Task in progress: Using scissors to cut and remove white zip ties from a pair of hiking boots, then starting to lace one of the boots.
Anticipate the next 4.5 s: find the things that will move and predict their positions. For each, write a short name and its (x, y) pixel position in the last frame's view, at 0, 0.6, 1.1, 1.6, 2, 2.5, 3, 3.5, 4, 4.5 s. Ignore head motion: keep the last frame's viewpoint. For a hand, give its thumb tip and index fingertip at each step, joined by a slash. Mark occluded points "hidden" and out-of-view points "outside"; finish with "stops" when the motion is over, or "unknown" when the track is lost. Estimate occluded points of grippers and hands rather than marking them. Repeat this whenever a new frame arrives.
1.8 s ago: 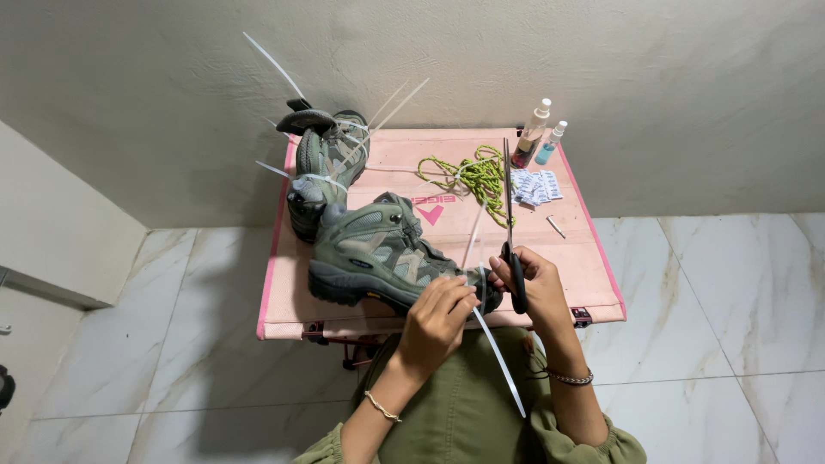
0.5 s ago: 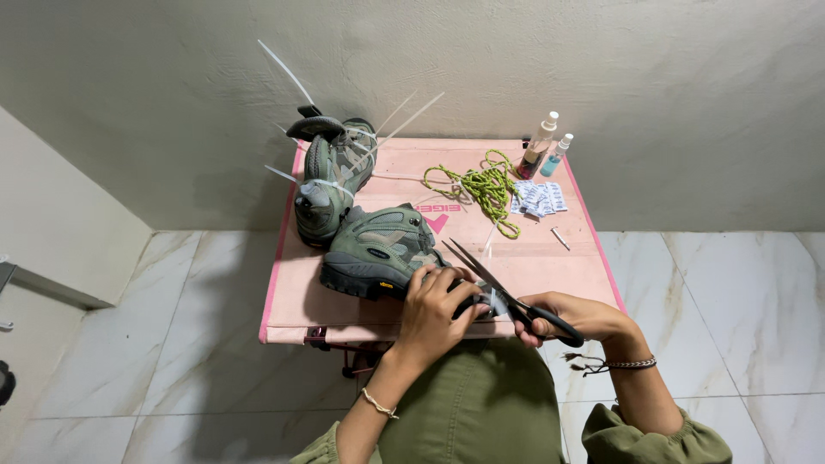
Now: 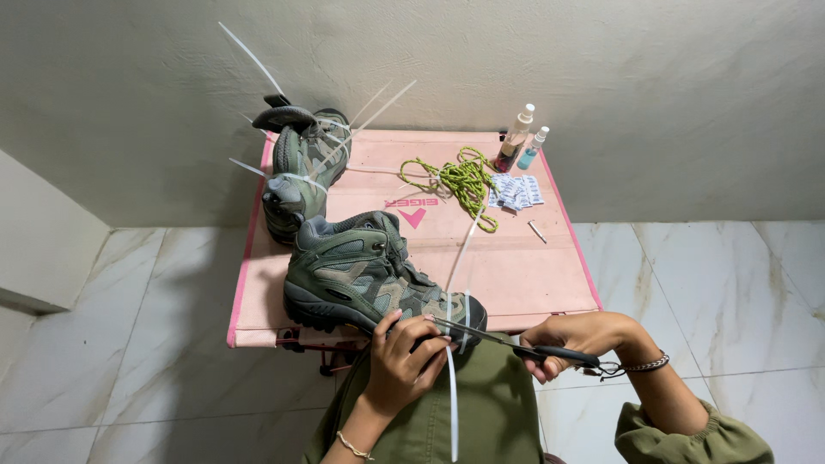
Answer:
black-handled scissors: (512, 344) (532, 361) (524, 363) (522, 361) (518, 365) (528, 365) (503, 345) (528, 367) (524, 360) (486, 269)
right hand: (547, 370)/(542, 376) (572, 383)/(567, 390) (571, 383)/(565, 402) (571, 375)/(562, 401) (564, 379)/(530, 404) (572, 378)/(546, 404) (548, 355)/(530, 390) (577, 382)/(552, 413) (572, 377)/(543, 402) (473, 312)/(481, 298)

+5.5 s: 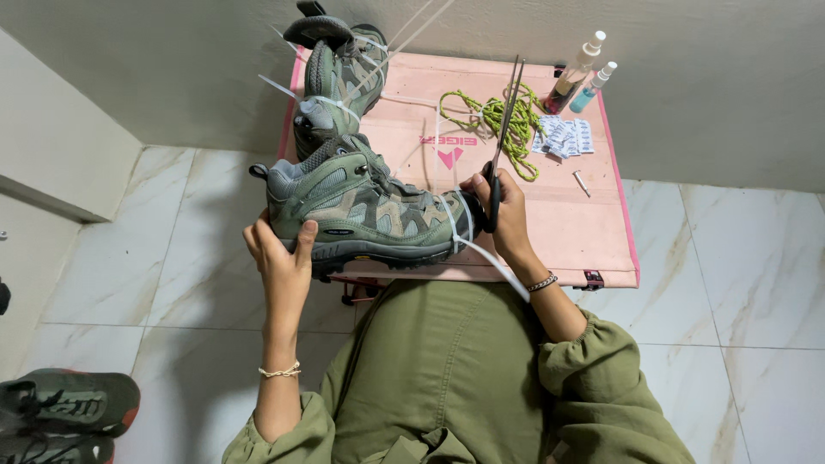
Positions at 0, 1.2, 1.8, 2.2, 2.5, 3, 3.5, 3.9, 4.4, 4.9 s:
black-handled scissors: (498, 152) (534, 244) (532, 254) (532, 252) (530, 256) (531, 266) (530, 263) (534, 259) (527, 269) (531, 268)
left hand: (314, 223)/(276, 211) (464, 241)/(455, 246) (465, 241)/(457, 246) (466, 240)/(461, 245) (465, 258)/(457, 259) (463, 265)/(455, 266) (457, 252)/(457, 245) (451, 245)/(454, 252) (450, 254)/(457, 261) (451, 258)/(458, 264)
right hand: (472, 175)/(471, 180) (569, 266)/(558, 278) (575, 268)/(557, 285) (569, 255)/(553, 285) (567, 263)/(556, 285) (568, 285)/(570, 292) (569, 262)/(562, 298) (559, 288)/(566, 284) (560, 274)/(551, 304) (564, 277)/(560, 302)

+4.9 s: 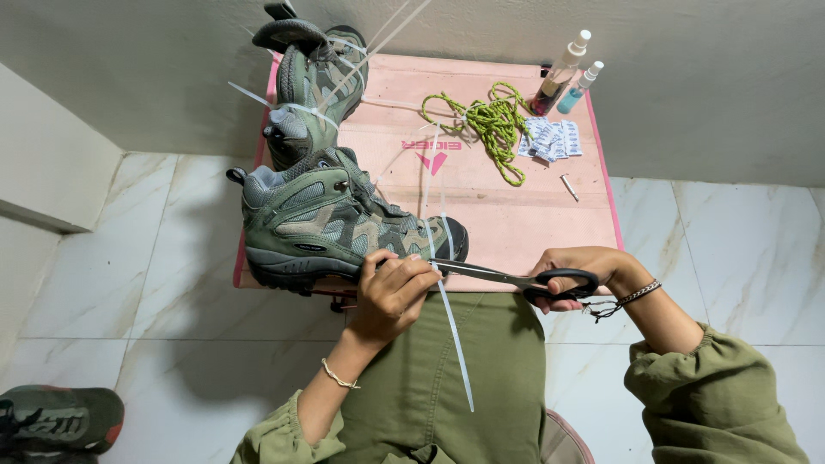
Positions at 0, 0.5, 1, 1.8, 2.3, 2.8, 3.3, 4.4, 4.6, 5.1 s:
black-handled scissors: (516, 280) (524, 265) (511, 279) (516, 280) (508, 283) (509, 278) (516, 270) (503, 285) (504, 286) (514, 276)
right hand: (549, 290)/(546, 314) (555, 294)/(581, 285) (541, 293)/(537, 313) (540, 308)/(554, 309) (539, 298)/(533, 319) (540, 295)/(537, 310) (539, 296)/(553, 297) (531, 303)/(529, 322) (529, 304)/(535, 324) (531, 298)/(554, 312)

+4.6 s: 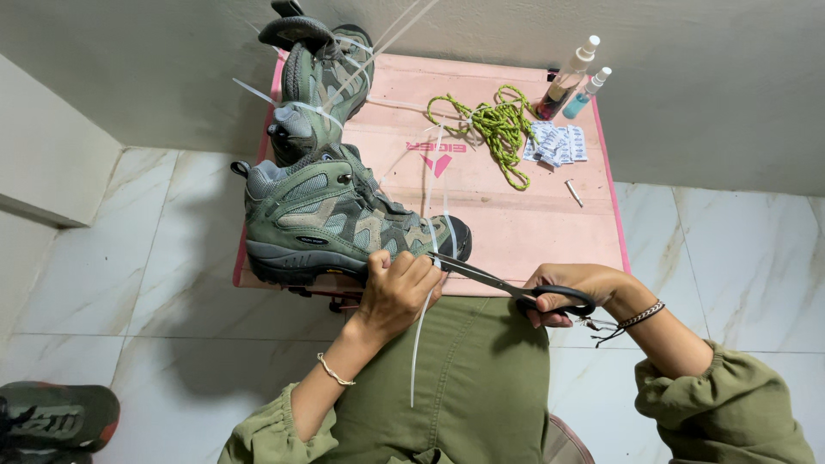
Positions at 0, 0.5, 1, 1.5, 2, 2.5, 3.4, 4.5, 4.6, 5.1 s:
black-handled scissors: (509, 289) (520, 279) (524, 286) (528, 292) (519, 278) (511, 286) (519, 282) stops
left hand: (444, 277)/(431, 282) (442, 269)/(430, 273) (440, 266)/(426, 277) (441, 264)/(424, 275) (435, 264)/(421, 274) (430, 267)/(424, 271) (434, 262)/(426, 268) (508, 259)/(503, 251) (508, 245)/(525, 249) (519, 246)/(532, 274)
right hand: (534, 307)/(540, 327) (536, 301)/(559, 315) (535, 314)/(559, 323) (533, 324)/(577, 323) (527, 317)/(573, 309) (532, 301)/(531, 326) (529, 309)/(551, 322) (527, 313)/(545, 321) stops

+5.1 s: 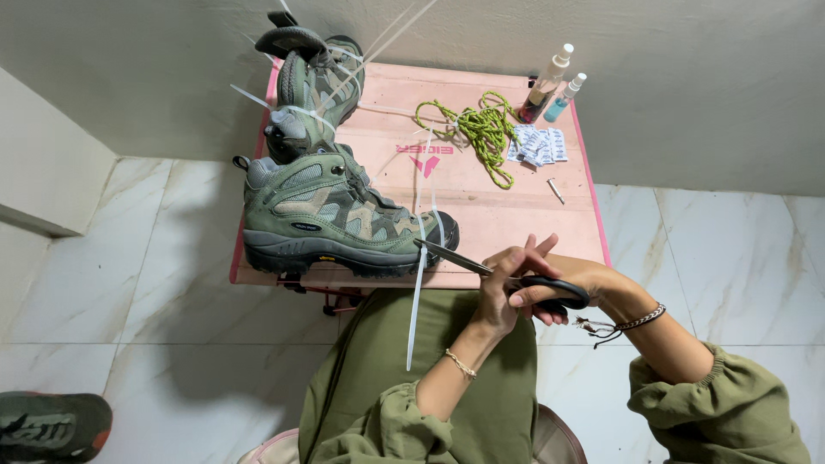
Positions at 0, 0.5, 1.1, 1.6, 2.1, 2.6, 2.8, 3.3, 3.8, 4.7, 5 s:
black-handled scissors: (500, 277) (503, 278) (500, 280) (490, 266) (481, 251) (469, 211) (462, 208) (381, 190) (366, 195) (377, 254) (379, 254)
green hiking boot: (335, 217) (335, 217) (335, 217) (335, 217) (335, 217) (339, 218) (335, 221) (335, 221) (335, 221) (335, 248) (335, 247)
long white zip tie: (423, 250) (423, 250) (423, 250) (423, 250) (423, 250) (423, 250) (423, 250) (423, 250) (386, 307) (496, 184) (477, 132)
left hand: (504, 245)/(518, 271) (536, 267)/(562, 283) (530, 252)/(548, 292) (514, 244)/(539, 266) (485, 300)/(472, 278) (442, 274)/(435, 224) (477, 242)/(435, 193) (388, 179)/(409, 201) (380, 193)/(395, 207) (390, 248)/(406, 265) (387, 249)/(403, 266)
right hand: (510, 304)/(527, 313) (519, 297)/(527, 312) (506, 308)/(526, 312) (505, 299)/(515, 307) (502, 284)/(506, 301) (459, 247)/(464, 237) (470, 252)/(473, 234) (501, 225)/(496, 218) (423, 289)/(418, 283) (510, 167)/(497, 172) (482, 115)/(474, 110)

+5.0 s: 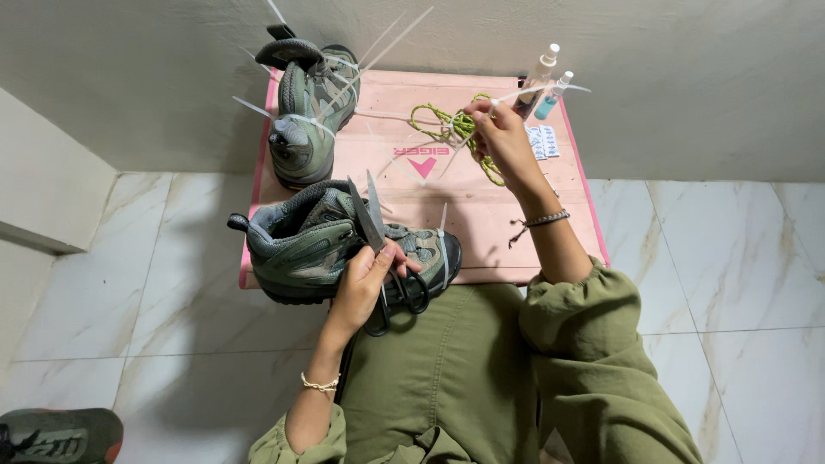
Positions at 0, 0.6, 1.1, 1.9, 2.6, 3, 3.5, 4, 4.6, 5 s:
black-handled scissors: (383, 251) (378, 256) (378, 253) (462, 208) (471, 208) (473, 203) (476, 187) (483, 201) (518, 260) (531, 253)
green hiking boot: (340, 246) (338, 247) (339, 245) (340, 244) (343, 242) (334, 243) (336, 212) stops
long white zip tie: (472, 129) (432, 130) (431, 140) stops
left hand: (390, 246)/(406, 262) (391, 249)/(407, 265) (389, 248)/(406, 262) (465, 213)/(472, 195) (443, 230)/(439, 227) (444, 208)/(437, 214) (447, 210)/(425, 181) (425, 266)/(429, 212) stops
right hand: (476, 114)/(467, 110) (431, 105)/(436, 101) (449, 138)/(438, 133) (448, 256)/(457, 218) (454, 256)/(471, 233) (446, 245)/(460, 223) (442, 210)/(459, 205) (472, 226)/(478, 224) (548, 288)/(537, 277) (562, 285)/(558, 270)

